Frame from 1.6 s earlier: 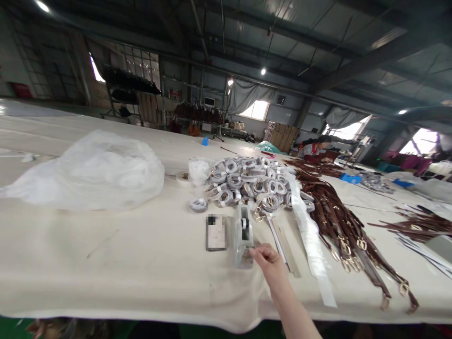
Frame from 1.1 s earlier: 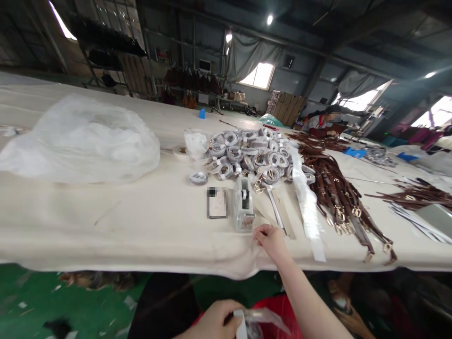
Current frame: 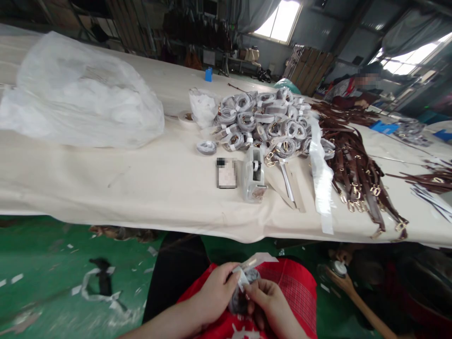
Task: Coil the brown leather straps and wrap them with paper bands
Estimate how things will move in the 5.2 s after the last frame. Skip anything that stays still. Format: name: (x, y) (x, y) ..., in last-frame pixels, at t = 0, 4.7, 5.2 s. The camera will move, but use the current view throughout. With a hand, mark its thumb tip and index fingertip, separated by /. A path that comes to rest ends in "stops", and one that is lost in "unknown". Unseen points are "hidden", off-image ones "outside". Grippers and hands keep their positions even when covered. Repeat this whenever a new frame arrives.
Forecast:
long translucent plastic sleeve: hidden (297, 194) (273, 214)
right hand: (246, 283)/(252, 303) (299, 236)/(294, 238) unknown

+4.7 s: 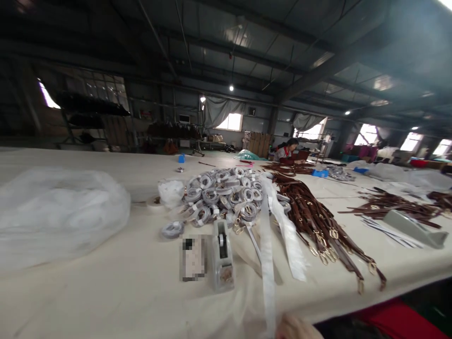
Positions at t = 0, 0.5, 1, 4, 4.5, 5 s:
long translucent plastic sleeve: (268, 264) (247, 302) outside hidden outside outside
brown leather strap with gold clasps: hidden hidden hidden (335, 247) (307, 275) (271, 310)

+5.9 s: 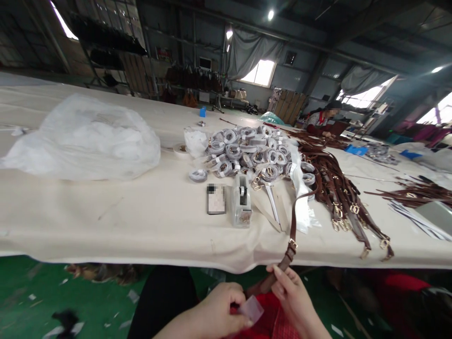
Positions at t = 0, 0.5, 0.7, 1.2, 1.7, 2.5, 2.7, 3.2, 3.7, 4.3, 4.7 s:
long translucent plastic sleeve: (251, 310) (234, 291) (229, 290) (237, 296) (249, 308) (245, 296) (246, 299) (253, 293) (255, 295) (267, 281) (266, 292)
brown leather strap with gold clasps: (291, 248) (319, 248) (342, 254) (327, 257) (327, 260) (288, 258) (294, 258) (283, 267) (285, 269) (284, 259) (295, 268)
left hand: (252, 331)/(243, 326) (232, 310)/(228, 307) (226, 305)/(223, 302) (240, 309)/(240, 306) (253, 317)/(255, 315) (250, 281)/(245, 308) (252, 284)/(249, 313) (259, 277)/(258, 306) (265, 280)/(262, 309) (272, 265)/(274, 290) (272, 275)/(272, 305)
right hand: (274, 270)/(266, 272) (281, 276)/(272, 275) (304, 276)/(294, 272) (306, 278)/(295, 278) (316, 273)/(305, 276) unknown

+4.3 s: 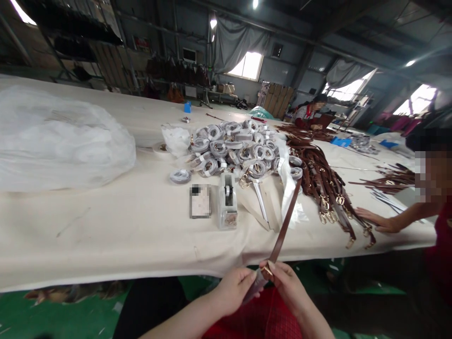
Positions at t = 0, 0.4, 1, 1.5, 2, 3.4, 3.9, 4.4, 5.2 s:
long translucent plastic sleeve: (254, 286) (252, 302) (240, 326) (249, 307) (249, 301) (252, 299) hidden hidden (278, 264)
brown leather strap with gold clasps: (272, 261) (283, 271) (275, 269) (278, 265) (276, 273) (288, 264) (284, 262) (279, 260) (305, 236)
left hand: (258, 269)/(262, 294) (258, 283)/(259, 313) (250, 312)/(252, 325) (254, 290)/(263, 310) (249, 288)/(258, 299) (257, 288)/(249, 314) unknown
right hand: (272, 263)/(264, 264) (288, 261)/(280, 263) (269, 271)/(261, 269) (273, 266)/(264, 265) (259, 295)/(262, 283) (284, 266)/(271, 267) unknown

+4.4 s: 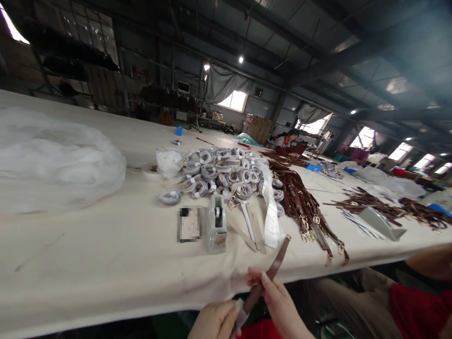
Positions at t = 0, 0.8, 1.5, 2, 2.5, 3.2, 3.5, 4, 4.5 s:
long translucent plastic sleeve: hidden (265, 275) (279, 245) (233, 279) (242, 322) (233, 320) (232, 318) (217, 323) (220, 331)
brown leather strap with gold clasps: (267, 278) (285, 247) (287, 233) (238, 268) (254, 325) (226, 329) (227, 323) (216, 320) (219, 329)
right hand: (264, 275)/(253, 273) (281, 235)/(260, 227) (293, 204)/(253, 218) (301, 296)/(293, 288) (267, 282)/(259, 284) (247, 307)/(238, 309) (254, 314)/(238, 304) outside outside

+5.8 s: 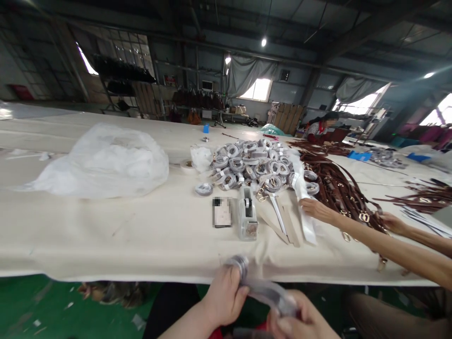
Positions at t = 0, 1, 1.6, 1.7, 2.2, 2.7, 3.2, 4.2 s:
long translucent plastic sleeve: (254, 283) (251, 283) (256, 303) (257, 303) (244, 262) (242, 263) (252, 311) (255, 326)
brown leather strap with gold clasps: (253, 282) (250, 282) (256, 303) (257, 303) (243, 262) (240, 260) (252, 311) (255, 326)
left hand: (249, 288)/(251, 275) (250, 293)/(247, 273) (261, 285)/(267, 324) (266, 291)/(268, 322) (234, 238)/(252, 265) (240, 255)/(242, 251) (255, 286)/(257, 332) (260, 296)/(258, 294)
right hand: (275, 317)/(269, 322) (280, 320)/(272, 332) (260, 318)/(253, 280) (256, 307)/(250, 283) (251, 302)/(249, 295) (269, 325)/(254, 329) (272, 294)/(264, 292) (261, 320)/(264, 318)

